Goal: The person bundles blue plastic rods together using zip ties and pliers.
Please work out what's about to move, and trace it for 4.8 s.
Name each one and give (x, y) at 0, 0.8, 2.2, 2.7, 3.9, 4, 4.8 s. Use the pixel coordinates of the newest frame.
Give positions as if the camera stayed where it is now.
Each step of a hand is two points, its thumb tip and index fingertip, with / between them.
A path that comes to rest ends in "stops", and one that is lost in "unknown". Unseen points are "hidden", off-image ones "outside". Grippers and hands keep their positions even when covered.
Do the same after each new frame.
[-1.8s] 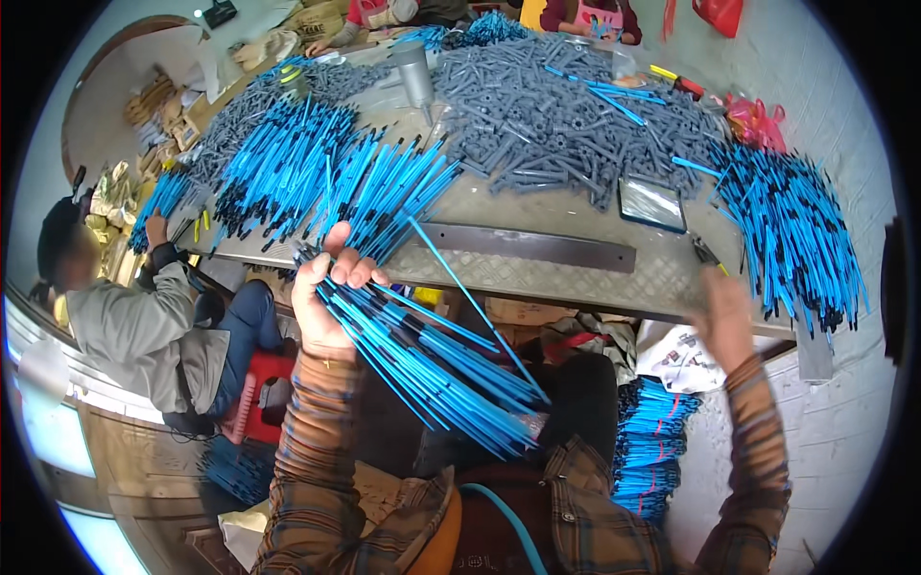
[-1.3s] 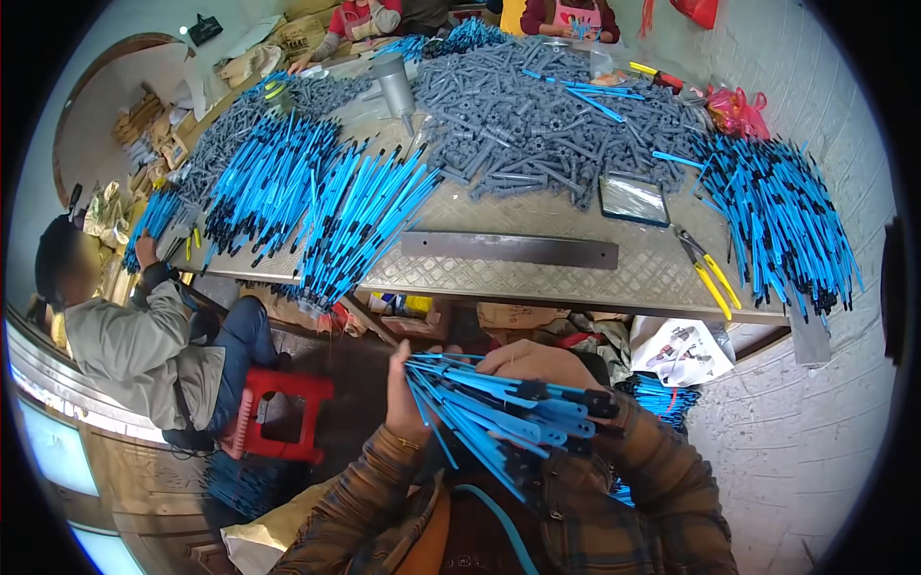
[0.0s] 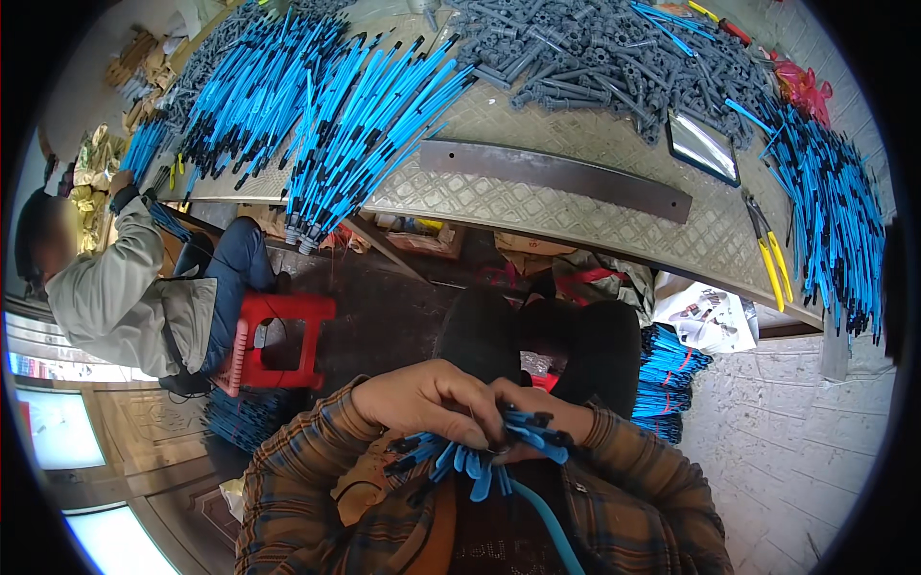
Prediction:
blue rod bundle with gray hub: (475, 448) (498, 413) (505, 427) (500, 434) (497, 443) (499, 443) (502, 452)
left hand: (474, 450)/(505, 431) (498, 384)/(514, 374) (497, 411)/(515, 398) (490, 420)/(514, 407) (488, 457)/(518, 416) (493, 451)/(512, 419) (496, 460)/(510, 431)
right hand: (495, 456)/(474, 411) (508, 421)/(495, 408) (505, 441)/(504, 423) (504, 445)/(515, 429) (500, 450)/(507, 425) (501, 451)/(508, 427) (513, 449)/(514, 431)

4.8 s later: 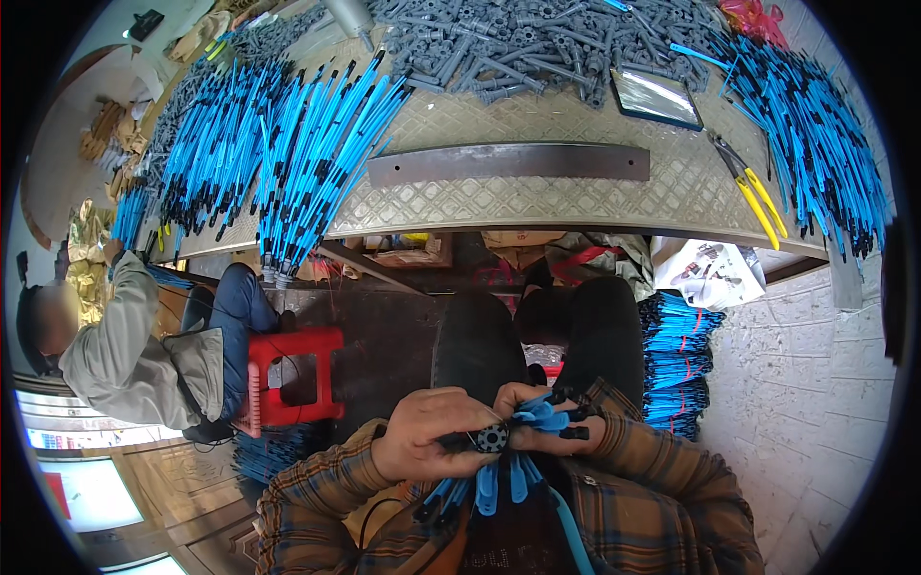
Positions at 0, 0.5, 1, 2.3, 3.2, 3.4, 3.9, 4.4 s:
blue rod bundle with gray hub: (497, 448) (496, 470) (511, 397) (498, 323) (482, 317) (482, 321) (486, 287) (519, 292)
left hand: (490, 457)/(497, 426) (472, 480)/(505, 433) (442, 388)/(421, 310) (491, 352)/(485, 323) (487, 349)/(476, 324) (487, 356)/(477, 330) (510, 333)/(495, 314) (531, 344)/(518, 324)
right hand: (507, 443)/(509, 426) (506, 473)/(485, 440) (512, 418)/(500, 389) (510, 363)/(504, 326) (536, 342)/(493, 324) (529, 345)/(489, 328) (537, 325)/(510, 319) (540, 335)/(529, 326)

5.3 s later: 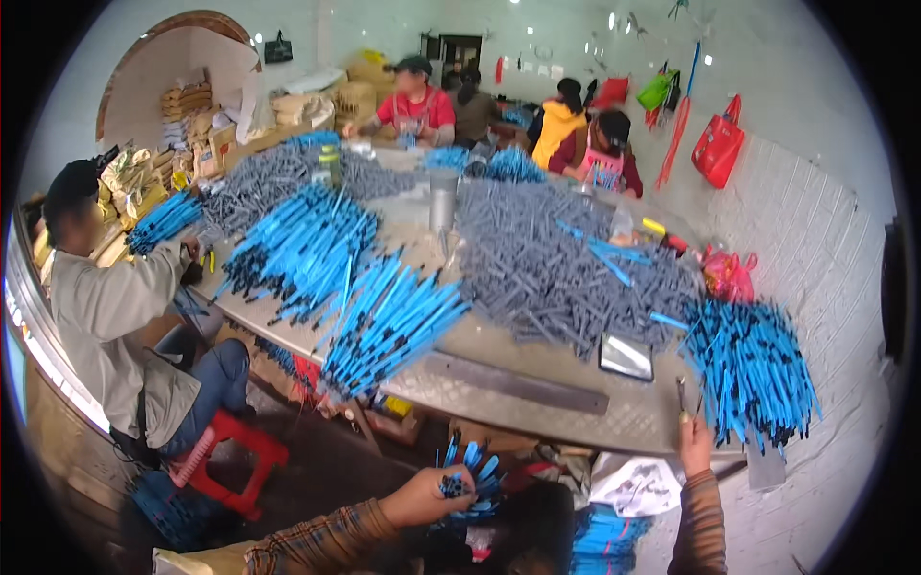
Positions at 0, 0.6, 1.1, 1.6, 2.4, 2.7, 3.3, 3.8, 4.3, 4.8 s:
yellow-handled pliers: (686, 413) (533, 516) (518, 493) (532, 537) (526, 549) (509, 541) (504, 551) (518, 539) stops
blue rod bundle with gray hub: (466, 480) (461, 494) (469, 500) (491, 500) (487, 517) (457, 517) (458, 526) (457, 527) (451, 524) (449, 525)
left hand: (475, 500)/(472, 495) (476, 513)/(481, 492) (479, 521)/(489, 494) (484, 528)/(495, 502) (480, 542)/(496, 517) (467, 537)/(482, 510) (472, 541)/(489, 514) stops
right hand: (677, 424)/(686, 427) (535, 547)/(536, 537) (547, 504)/(536, 493) (547, 545)/(537, 537) (538, 557)/(525, 546) (527, 562)/(501, 552) (517, 563)/(499, 571) (531, 551)/(519, 561) (517, 551)/(507, 569) (525, 549)/(514, 568)

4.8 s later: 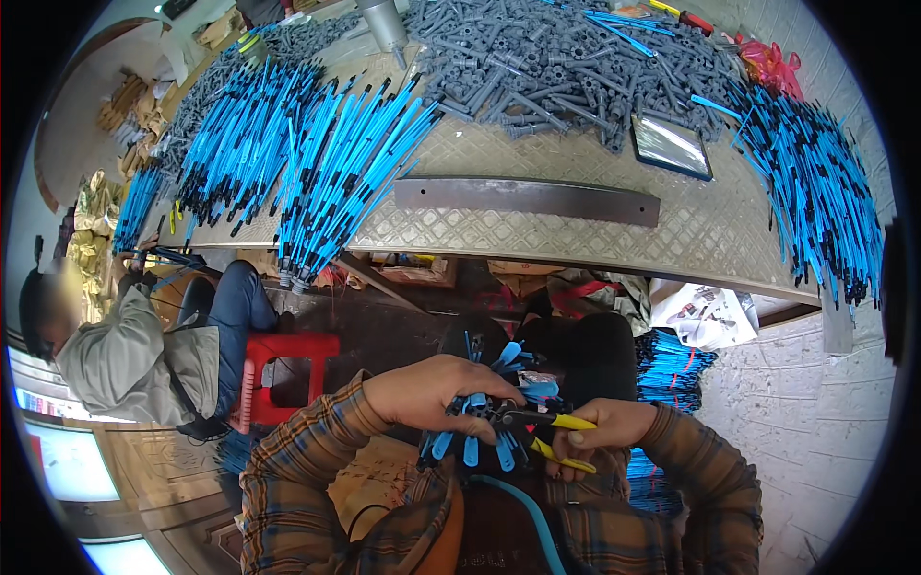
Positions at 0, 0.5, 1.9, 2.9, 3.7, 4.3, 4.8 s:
yellow-handled pliers: (548, 436) (548, 439) (737, 215) hidden hidden hidden (749, 232)
blue rod bundle with gray hub: (483, 402) (482, 403) (263, 166) (345, 171) stops
right hand: (569, 438)/(559, 460) (556, 446)/(549, 465) (747, 255)/(755, 251) unknown

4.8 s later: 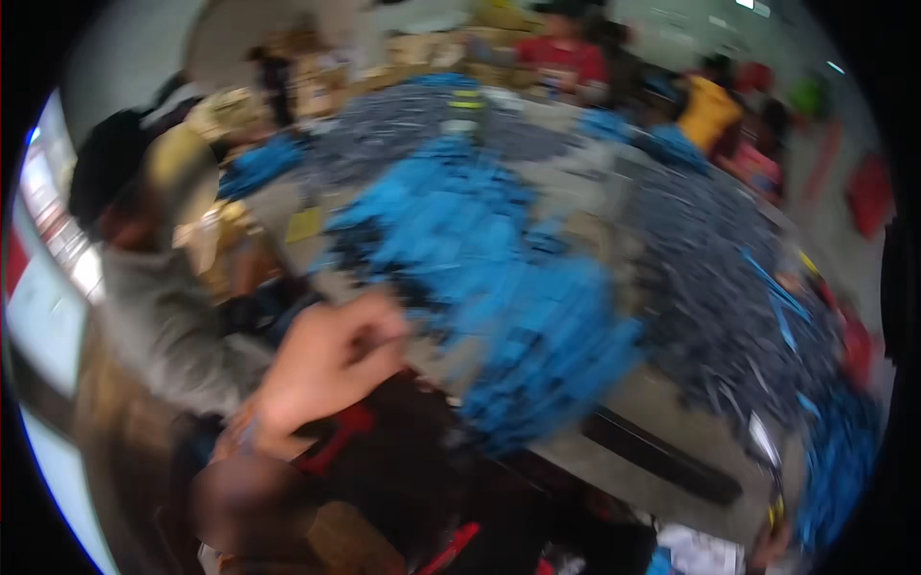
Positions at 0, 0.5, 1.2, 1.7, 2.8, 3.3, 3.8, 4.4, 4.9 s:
bunch of loose blue rods with black tips: hidden hidden hidden hidden (721, 530) outside (641, 570) (680, 530) (673, 540)
left hand: (393, 347)/(389, 342) outside (626, 572)/(625, 565) (434, 397)/(410, 378) (729, 508)/(727, 520) outside (650, 561)/(674, 532) (698, 519)/(702, 504) (679, 531)/(682, 520)
right hand: (747, 491)/(750, 489) (782, 504)/(791, 501) (807, 485)/(807, 490) (801, 468)/(797, 468) outside/(698, 570) (801, 434)/(791, 437) (791, 455)/(781, 453) (694, 574)/(710, 559) outside/(700, 563)

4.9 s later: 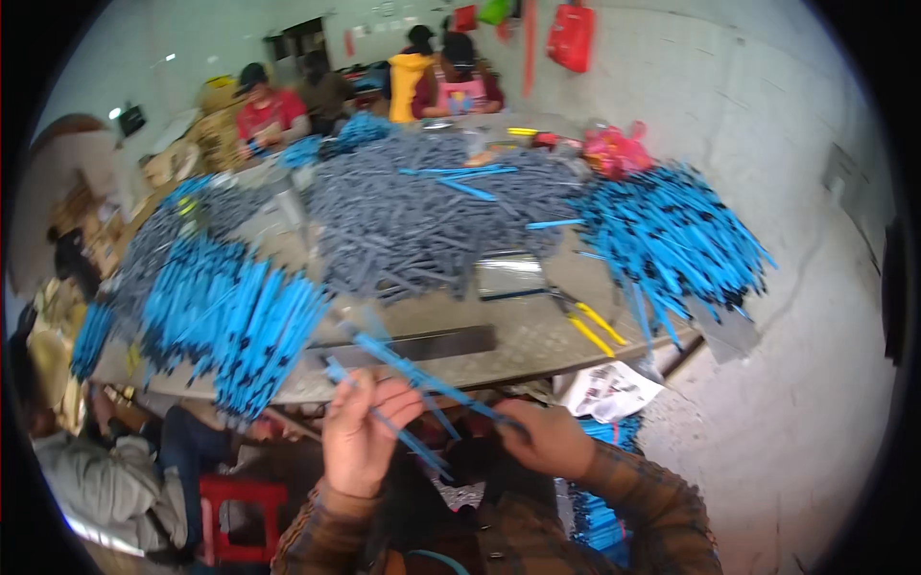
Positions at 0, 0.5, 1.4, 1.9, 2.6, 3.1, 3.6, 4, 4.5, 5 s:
bunch of loose blue rods with black tips: (396, 400) (382, 411) (422, 428) (428, 394) (414, 438) (404, 455) (388, 368) (432, 392) (433, 419) (407, 393)
left hand: (353, 383)/(370, 377) (365, 379)/(362, 369) (416, 417)/(437, 390) (441, 405)/(433, 364) (400, 455)/(392, 436) (408, 447)/(423, 438) (377, 343)/(381, 323) (406, 355)/(400, 352) (421, 422)/(438, 413) (407, 389)/(417, 350)
right hand: (505, 437)/(498, 411) (486, 476)/(495, 461) (654, 335)/(657, 320) (557, 461)/(536, 476) (565, 419)/(559, 403) (672, 252)/(679, 246) (572, 369)/(566, 363) (510, 452)/(510, 412) (654, 258)/(658, 251) (613, 241)/(615, 240)

